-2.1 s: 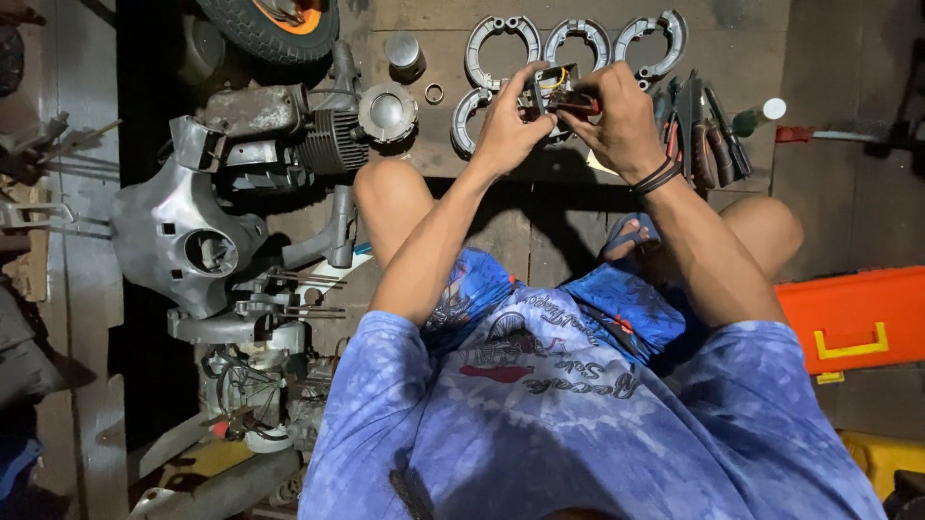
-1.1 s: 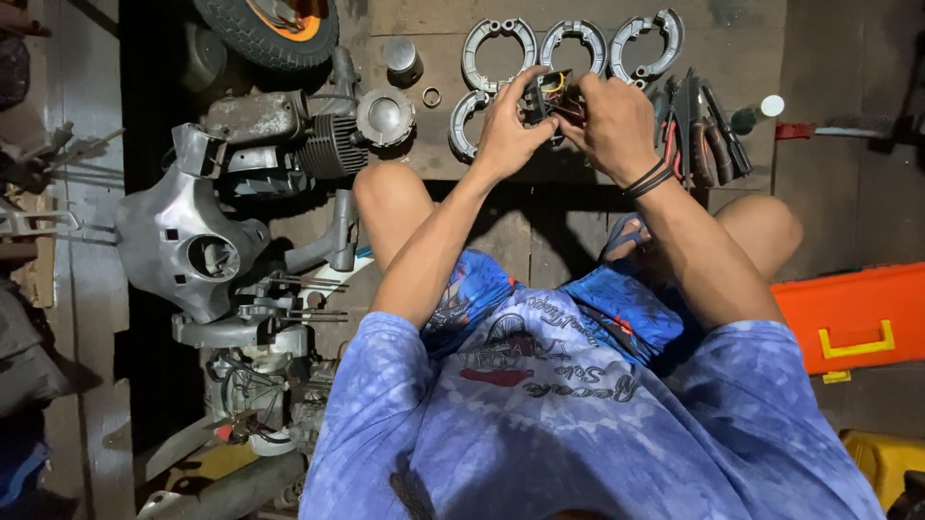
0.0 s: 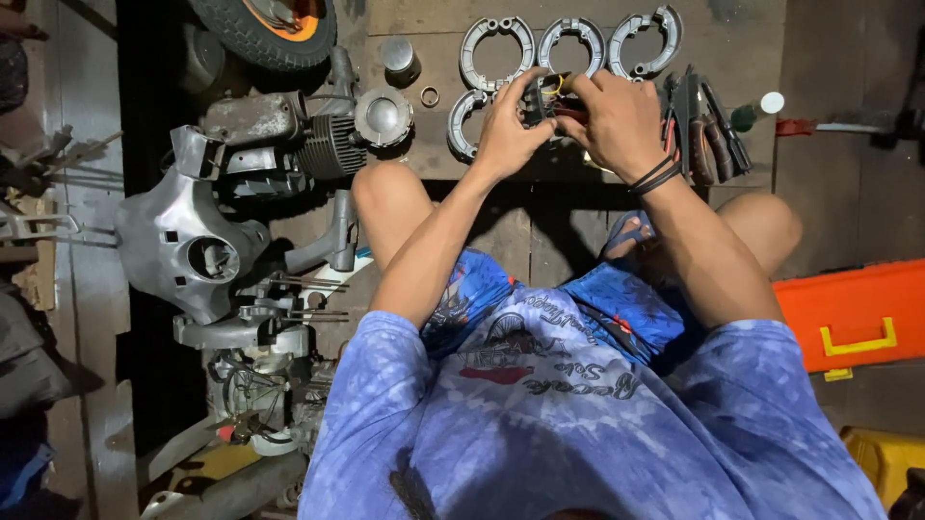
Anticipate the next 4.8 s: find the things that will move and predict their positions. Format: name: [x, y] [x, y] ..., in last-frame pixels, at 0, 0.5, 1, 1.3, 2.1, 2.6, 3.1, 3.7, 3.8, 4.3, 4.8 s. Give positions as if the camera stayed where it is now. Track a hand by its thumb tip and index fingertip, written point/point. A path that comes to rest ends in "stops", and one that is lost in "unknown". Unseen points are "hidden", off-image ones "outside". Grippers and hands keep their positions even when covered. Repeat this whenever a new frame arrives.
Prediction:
black electrical box with red module and yellow wires: [551, 97] [551, 97] [552, 94] [552, 94] [557, 88] [552, 88] [554, 84] [537, 79] [536, 79] [538, 80] [543, 86]
left hand: [549, 126]/[544, 71] [555, 122]/[542, 70] [548, 121]/[540, 65] [550, 121]/[542, 66] [553, 123]/[546, 63] [542, 118]/[538, 62] [554, 110]/[542, 58] [540, 98]/[524, 53] [537, 98]/[523, 51] [539, 100]/[529, 49] [549, 113]/[540, 63]
right hand: [561, 120]/[573, 86] [561, 122]/[583, 75] [569, 114]/[575, 89] [560, 118]/[571, 86] [563, 102]/[577, 81] [562, 113]/[567, 80] [575, 112]/[567, 75] [568, 112]/[559, 78] [567, 112]/[562, 86] [564, 121]/[566, 95] [561, 94]/[559, 70]

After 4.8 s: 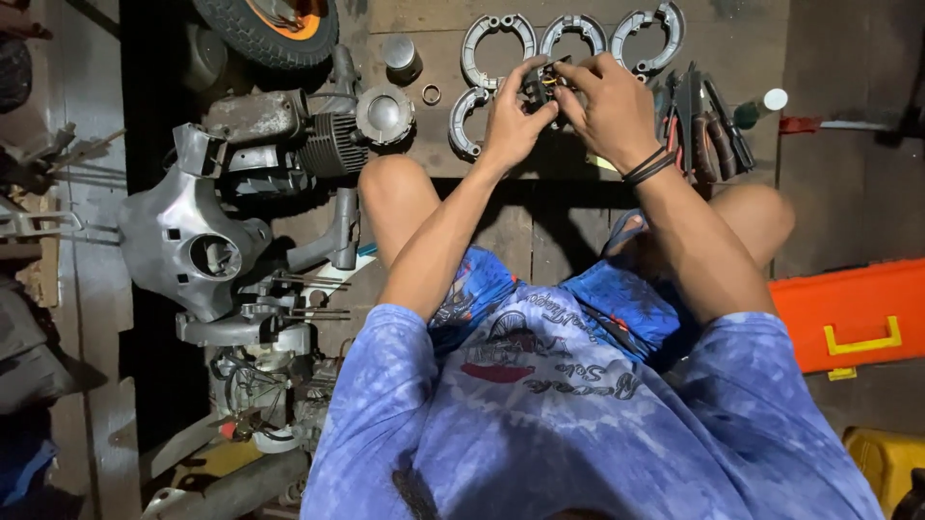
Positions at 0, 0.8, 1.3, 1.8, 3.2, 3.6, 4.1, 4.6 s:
black electrical box with red module and yellow wires: [545, 82] [545, 76] [559, 77] [568, 69] [565, 80] stops
left hand: [552, 110]/[543, 59] [548, 101]/[533, 55] [547, 95]/[534, 59] [547, 85]/[534, 58] [535, 69]/[536, 56] [544, 72]/[540, 55] [543, 74]/[544, 57] [544, 82]/[546, 44]
right hand: [563, 90]/[561, 66] [576, 83]/[590, 49] [580, 96]/[589, 62] [596, 73]/[602, 54] [583, 77]/[576, 58] [586, 74]/[580, 53] [582, 102]/[581, 44] [596, 96]/[582, 53]

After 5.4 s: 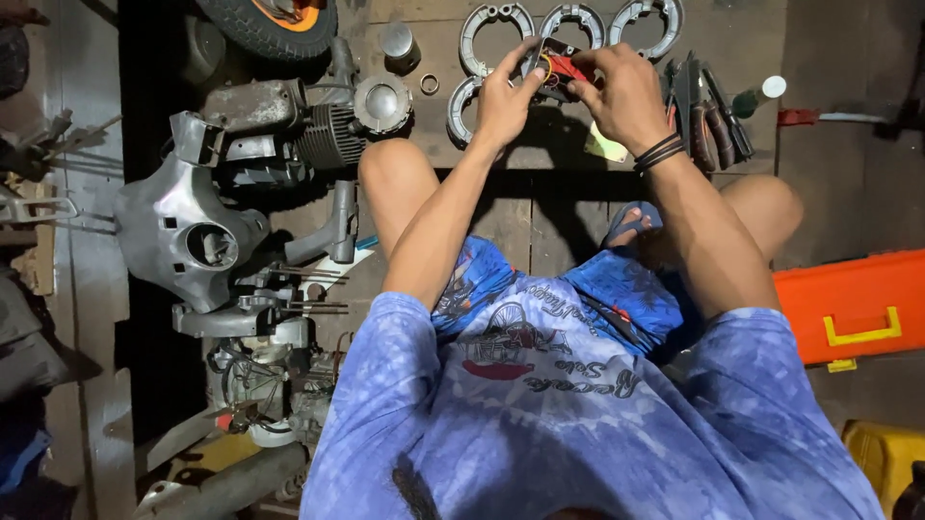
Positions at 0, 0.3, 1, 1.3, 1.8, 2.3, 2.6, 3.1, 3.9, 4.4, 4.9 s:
black electrical box with red module and yellow wires: [559, 69] [561, 67] [564, 62] [564, 63] [562, 65] [562, 69] [562, 67] [561, 58] [520, 46] stops
left hand: [538, 77]/[533, 39] [537, 75]/[533, 37] [538, 78]/[534, 30] [532, 69]/[528, 29] [543, 79]/[534, 36] [542, 78]/[539, 40] [536, 68]/[535, 34] [533, 67]/[523, 32] [498, 61]/[481, 35] [498, 68]/[481, 38] [492, 70]/[477, 41]
right hand: [572, 85]/[580, 60] [574, 78]/[582, 59] [581, 69]/[600, 63] [578, 68]/[598, 63] [583, 79]/[585, 31] [580, 84]/[592, 64] [569, 74]/[590, 73] [569, 79]/[588, 45] [579, 95]/[574, 91] [581, 81]/[584, 85] [584, 83]/[586, 83]

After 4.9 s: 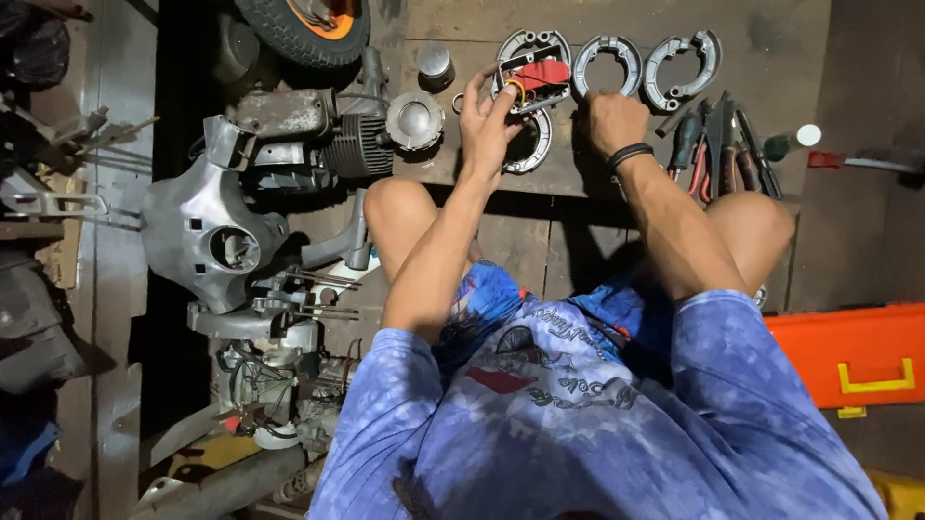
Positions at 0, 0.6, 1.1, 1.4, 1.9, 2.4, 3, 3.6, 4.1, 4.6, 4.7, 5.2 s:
black electrical box with red module and yellow wires: [536, 78] [537, 78] [542, 86] [547, 88] [549, 88] [552, 90] [557, 86] [556, 85] [557, 85] [553, 88] [551, 89] [543, 100]
small black rubber piece: hidden [607, 60] [585, 93] [581, 90] [577, 87] hidden hidden [586, 80] [585, 81] hidden hidden hidden
left hand: [509, 94]/[495, 65] [509, 88]/[500, 62] [511, 88]/[510, 65] [521, 92]/[517, 67] [520, 93]/[516, 66] [532, 98]/[515, 68] [537, 98]/[520, 64] [535, 98]/[518, 65] [536, 96]/[518, 62] [526, 90]/[519, 61] [522, 85]/[523, 60] [509, 82]/[530, 65]
right hand: [600, 107]/[601, 107] [612, 69]/[608, 58] [594, 95]/[597, 86] [588, 99]/[593, 87] [594, 94]/[596, 84] [581, 89]/[590, 90] [594, 81]/[599, 84] [594, 77]/[598, 79] [596, 76]/[602, 82] [579, 98]/[593, 85] [574, 101]/[592, 89] [572, 121]/[576, 102]

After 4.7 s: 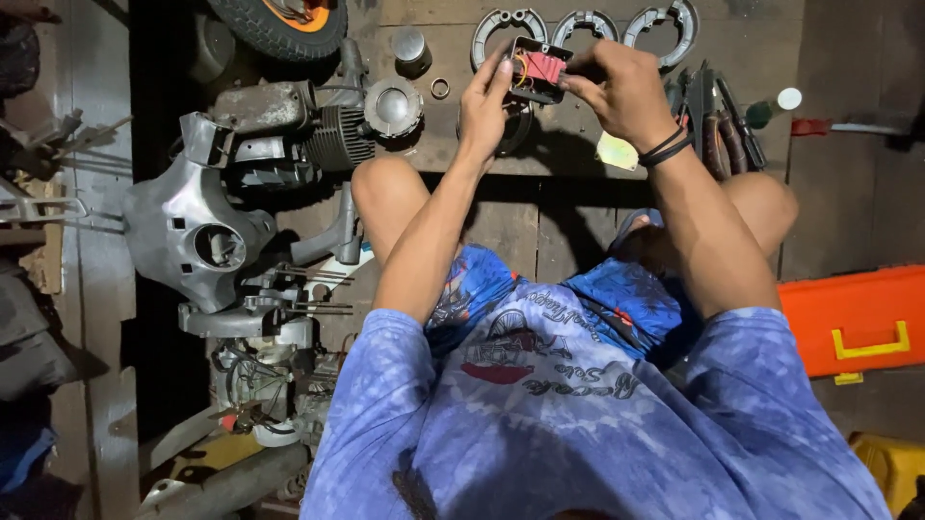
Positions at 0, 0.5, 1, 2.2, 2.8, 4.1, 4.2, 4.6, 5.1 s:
black electrical box with red module and yellow wires: [538, 69] [530, 82] [530, 89] [537, 100] [538, 83] [546, 76] [540, 73] [540, 66] [559, 55]
left hand: [507, 67]/[508, 41] [494, 64]/[515, 47] [498, 79]/[521, 54] [526, 81]/[534, 69] [533, 68]/[508, 19] [532, 51]/[522, 44] [541, 60]/[547, 44] [539, 76]/[537, 41] [554, 82]/[544, 36]
right hand: [562, 81]/[579, 68] [560, 102]/[563, 81] [563, 117]/[538, 81] [556, 127]/[543, 111] [557, 115]/[546, 94] [554, 117]/[552, 84] [552, 114]/[548, 66] [564, 86]/[588, 28] [571, 77]/[588, 23]

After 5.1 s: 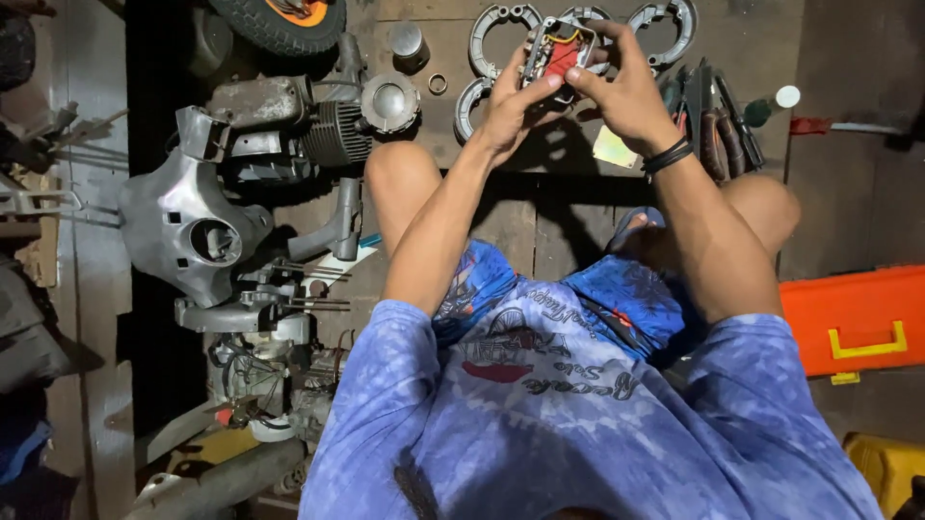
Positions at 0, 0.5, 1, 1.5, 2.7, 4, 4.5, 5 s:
black electrical box with red module and yellow wires: [559, 56] [558, 56] [557, 81] [563, 98] [573, 44] [577, 73] stops
left hand: [554, 84]/[544, 37] [551, 78]/[541, 38] [557, 88]/[549, 52] [547, 105]/[551, 55] [540, 64]/[532, 40] [543, 86]/[558, 46] [537, 88]/[544, 61] [546, 82]/[552, 57]
right hand: [572, 79]/[589, 24] [573, 74]/[596, 27] [577, 92]/[576, 63] [589, 87]/[580, 61] [590, 75]/[619, 29] [592, 78]/[594, 41] [586, 90]/[595, 38] [599, 84]/[597, 39]

